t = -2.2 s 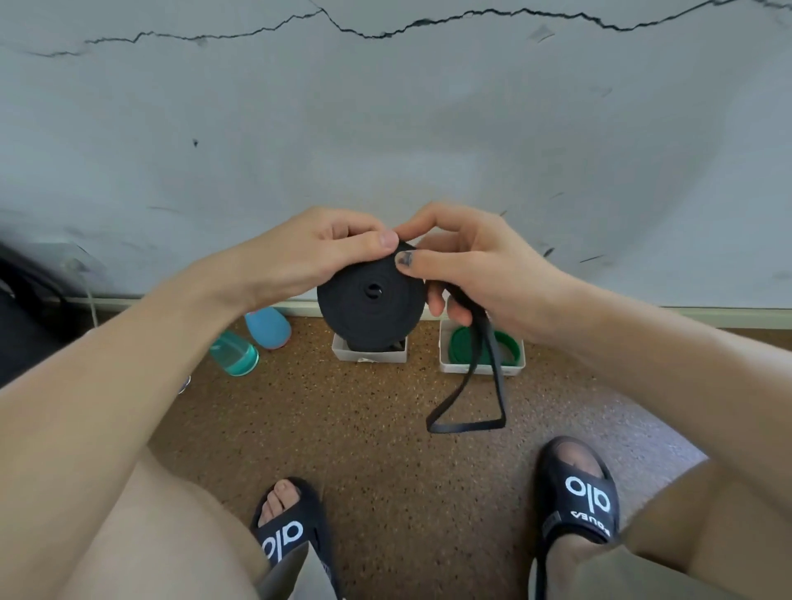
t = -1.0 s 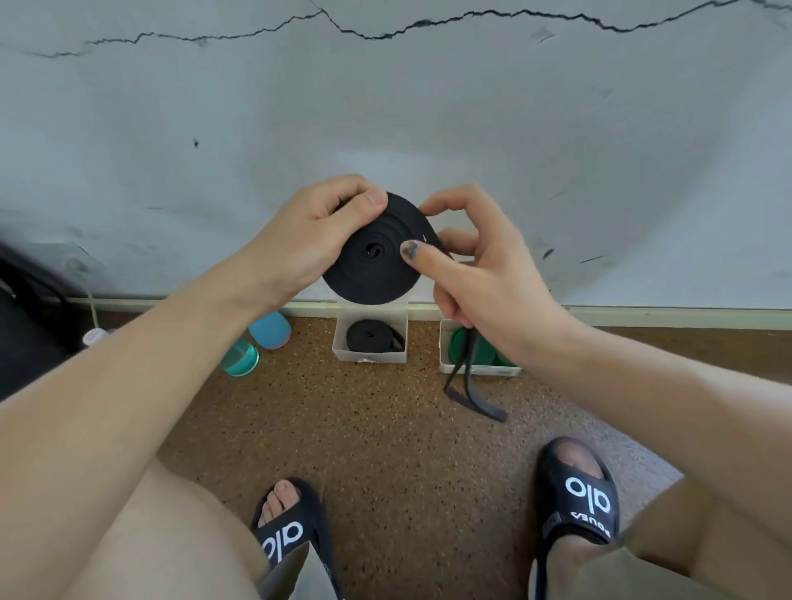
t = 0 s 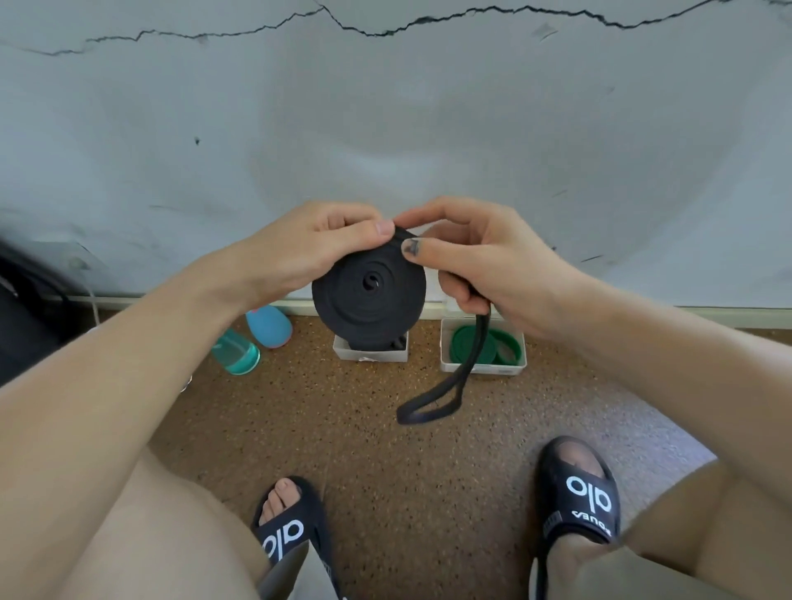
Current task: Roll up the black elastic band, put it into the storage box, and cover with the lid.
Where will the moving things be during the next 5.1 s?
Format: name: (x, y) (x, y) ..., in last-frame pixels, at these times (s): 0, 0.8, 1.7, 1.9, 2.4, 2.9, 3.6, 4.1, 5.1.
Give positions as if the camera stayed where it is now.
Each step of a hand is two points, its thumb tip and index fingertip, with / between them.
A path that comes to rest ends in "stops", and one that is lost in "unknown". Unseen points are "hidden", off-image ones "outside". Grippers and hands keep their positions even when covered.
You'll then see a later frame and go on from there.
black elastic band: (370, 287) (360, 260) (365, 256) (361, 307) (376, 269) (360, 262) (345, 259) (370, 308) (388, 245)
left hand: (394, 224)/(395, 257) (371, 191)/(366, 231) (377, 197)/(377, 223) (400, 237)/(397, 270) (388, 198)/(387, 237) (372, 202)/(379, 229) (359, 184)/(359, 223) (404, 243)/(400, 272) (358, 190)/(383, 212)
right hand: (411, 249)/(404, 236) (426, 236)/(424, 224) (420, 255)/(412, 226) (408, 274)/(392, 254) (420, 259)/(427, 237) (438, 221)/(422, 218) (436, 222)/(434, 225) (410, 260)/(406, 255) (426, 225)/(425, 208)

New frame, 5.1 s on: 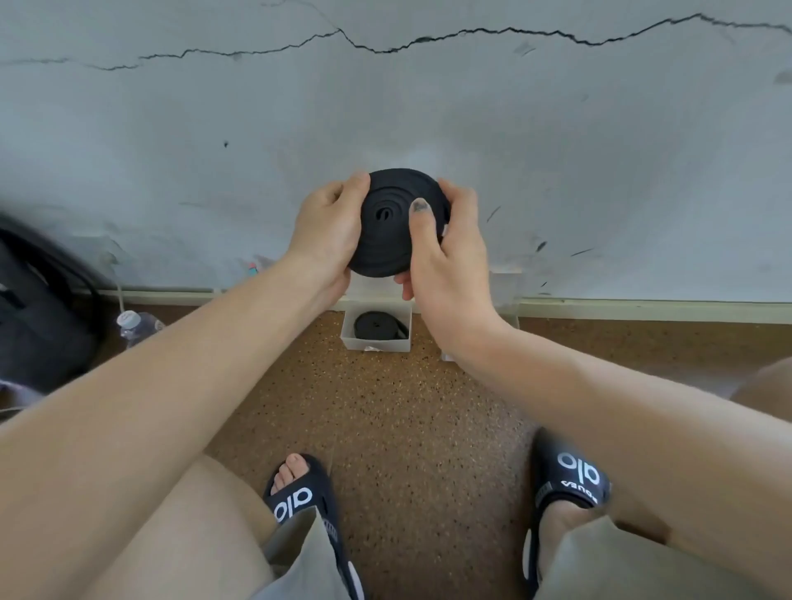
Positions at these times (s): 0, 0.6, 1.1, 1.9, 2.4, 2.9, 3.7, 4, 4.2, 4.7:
black elastic band: (391, 220) (376, 281) (376, 314) (376, 313) (379, 316) stops
left hand: (366, 175)/(387, 196) (371, 261)/(366, 282) (372, 317)/(360, 304) (371, 326)/(365, 313) (375, 333)/(373, 317) (374, 333)/(368, 323) (374, 334)/(371, 325) (374, 333)/(375, 328) stops
right hand: (422, 199)/(421, 188) (404, 281)/(401, 282) (399, 310)/(403, 308) (396, 312)/(399, 311) (389, 321)/(393, 315) (386, 324)/(393, 317) (386, 329)/(401, 317) (386, 329)/(401, 316) (387, 329)/(399, 317) (385, 330)/(392, 326)

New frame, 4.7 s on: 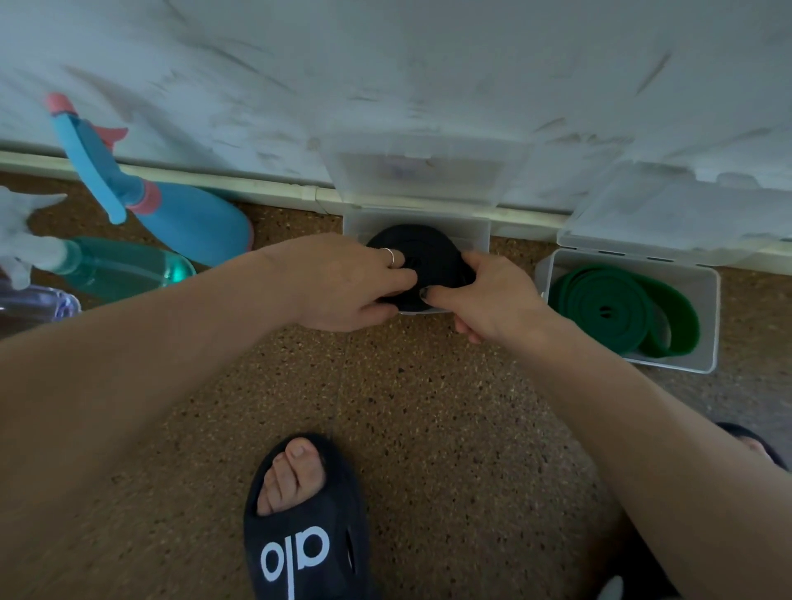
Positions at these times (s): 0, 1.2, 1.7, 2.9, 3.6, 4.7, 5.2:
clear storage box for black bands: (417, 259) (413, 256) (420, 257) (419, 271) (418, 277) (413, 283) (392, 253)
left hand: (401, 304)/(409, 282) (358, 215)/(324, 175) (388, 315)/(395, 211) (395, 298)/(390, 235) (399, 281)/(390, 249) (393, 330)/(388, 257) (353, 306)/(354, 260)
right hand: (424, 287)/(438, 271) (546, 180)/(511, 193) (462, 277)/(475, 231) (436, 298)/(488, 234) (432, 280)/(474, 238) (438, 294)/(474, 263) (429, 317)/(441, 287)

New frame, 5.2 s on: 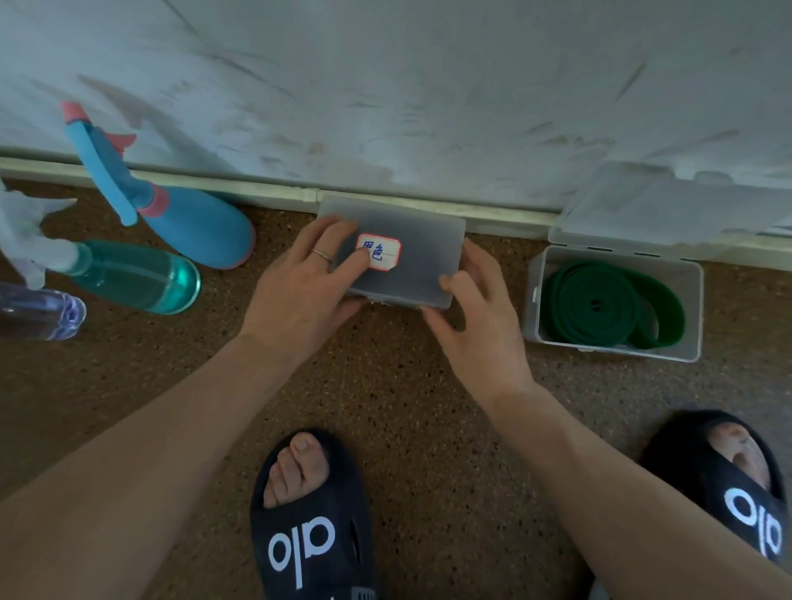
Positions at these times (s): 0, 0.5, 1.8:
clear storage box for black bands: (391, 251) (390, 248) (407, 252)
left hand: (354, 303)/(355, 259) (358, 304)/(368, 255) (564, 348)/(570, 276)
right hand: (427, 312)/(438, 284) (441, 311)/(445, 282) (661, 371)/(665, 301)

